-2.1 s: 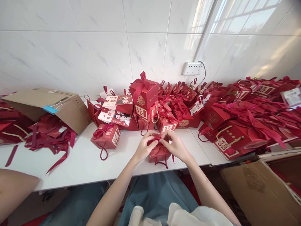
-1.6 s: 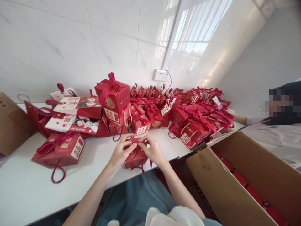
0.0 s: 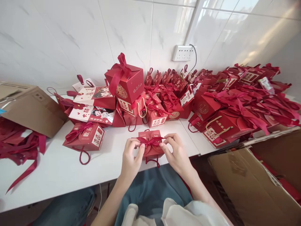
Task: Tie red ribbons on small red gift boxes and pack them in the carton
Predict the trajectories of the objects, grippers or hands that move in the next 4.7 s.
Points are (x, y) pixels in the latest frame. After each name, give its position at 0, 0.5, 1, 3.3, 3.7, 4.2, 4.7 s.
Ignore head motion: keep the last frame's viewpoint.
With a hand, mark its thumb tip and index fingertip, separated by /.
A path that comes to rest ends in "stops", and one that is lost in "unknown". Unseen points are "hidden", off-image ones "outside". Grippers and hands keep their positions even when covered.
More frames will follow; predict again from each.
right hand: (162, 143)/(163, 147) (156, 142)/(160, 147) (160, 140)/(165, 146) (157, 119)/(160, 120) (168, 138)/(166, 132) (151, 125)/(152, 123) (165, 139)/(168, 149)

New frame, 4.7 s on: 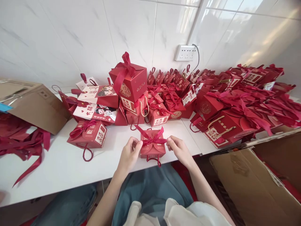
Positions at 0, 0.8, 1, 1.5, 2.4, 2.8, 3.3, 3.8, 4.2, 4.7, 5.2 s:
small red gift box with ribbon: (152, 144) (153, 144) (153, 145) (156, 145) stops
left hand: (141, 140)/(139, 146) (142, 140)/(137, 148) (140, 138)/(137, 145) (120, 137)/(128, 139) (146, 149)/(145, 148) (147, 157)/(147, 158) (144, 134)/(142, 141) (146, 138)/(145, 141) (148, 143)/(147, 144) (154, 138)/(150, 139) (147, 138)/(146, 137)
right hand: (167, 137)/(170, 147) (165, 137)/(170, 145) (168, 141)/(171, 146) (184, 132)/(186, 132) (162, 160)/(169, 133) (163, 161)/(168, 132) (164, 163)/(167, 131) stops

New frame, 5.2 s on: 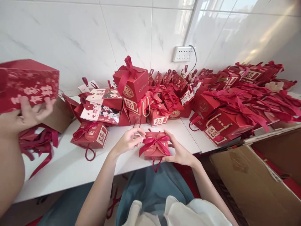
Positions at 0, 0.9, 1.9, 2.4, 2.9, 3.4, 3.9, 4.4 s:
left hand: (145, 137)/(145, 136) (150, 134)/(147, 134) (146, 136)/(144, 138) (142, 135)/(139, 145) (144, 138)/(142, 144) (147, 138)/(144, 142) (155, 143)/(156, 145) (163, 154)/(167, 156)

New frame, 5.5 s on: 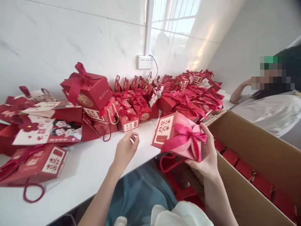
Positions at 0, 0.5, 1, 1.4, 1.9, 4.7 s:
small red gift box with ribbon: (180, 136) (235, 138) (243, 149) (280, 153) (247, 161) hidden
small red gift box with ribbon and gold characters: (34, 166) hidden hidden hidden hidden (31, 174)
left hand: (139, 138)/(140, 138) (160, 151)/(165, 141) (167, 146)/(170, 137) (211, 151)/(215, 140) (213, 148)/(213, 143) (41, 179)/outside
right hand: (188, 159)/(201, 124) (253, 147)/(220, 128) (233, 165)/(287, 150) (273, 165)/outside (249, 166)/(260, 157) (113, 171)/(114, 172)

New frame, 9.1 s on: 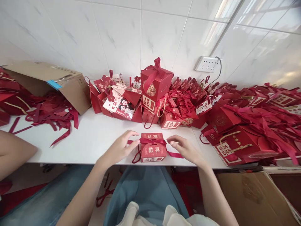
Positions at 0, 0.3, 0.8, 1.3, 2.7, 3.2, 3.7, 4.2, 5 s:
small red gift box with ribbon and gold characters: (153, 148) (152, 149) (152, 148) (152, 149) (152, 151) (151, 151) (152, 150) (154, 151) (162, 150)
left hand: (135, 140)/(136, 137) (142, 142)/(137, 145) (141, 141)/(133, 149) (139, 145)/(129, 150) (146, 140)/(149, 146) (152, 133)/(152, 134) (148, 141)/(148, 143) (153, 142)/(153, 146) (162, 138)/(161, 146)
right hand: (173, 142)/(171, 144) (161, 144)/(166, 151) (166, 141)/(169, 148) (165, 143)/(170, 149) (152, 140)/(151, 135) (151, 141)/(151, 141) (153, 139)/(158, 140) (156, 140)/(158, 141) (170, 144)/(169, 145)

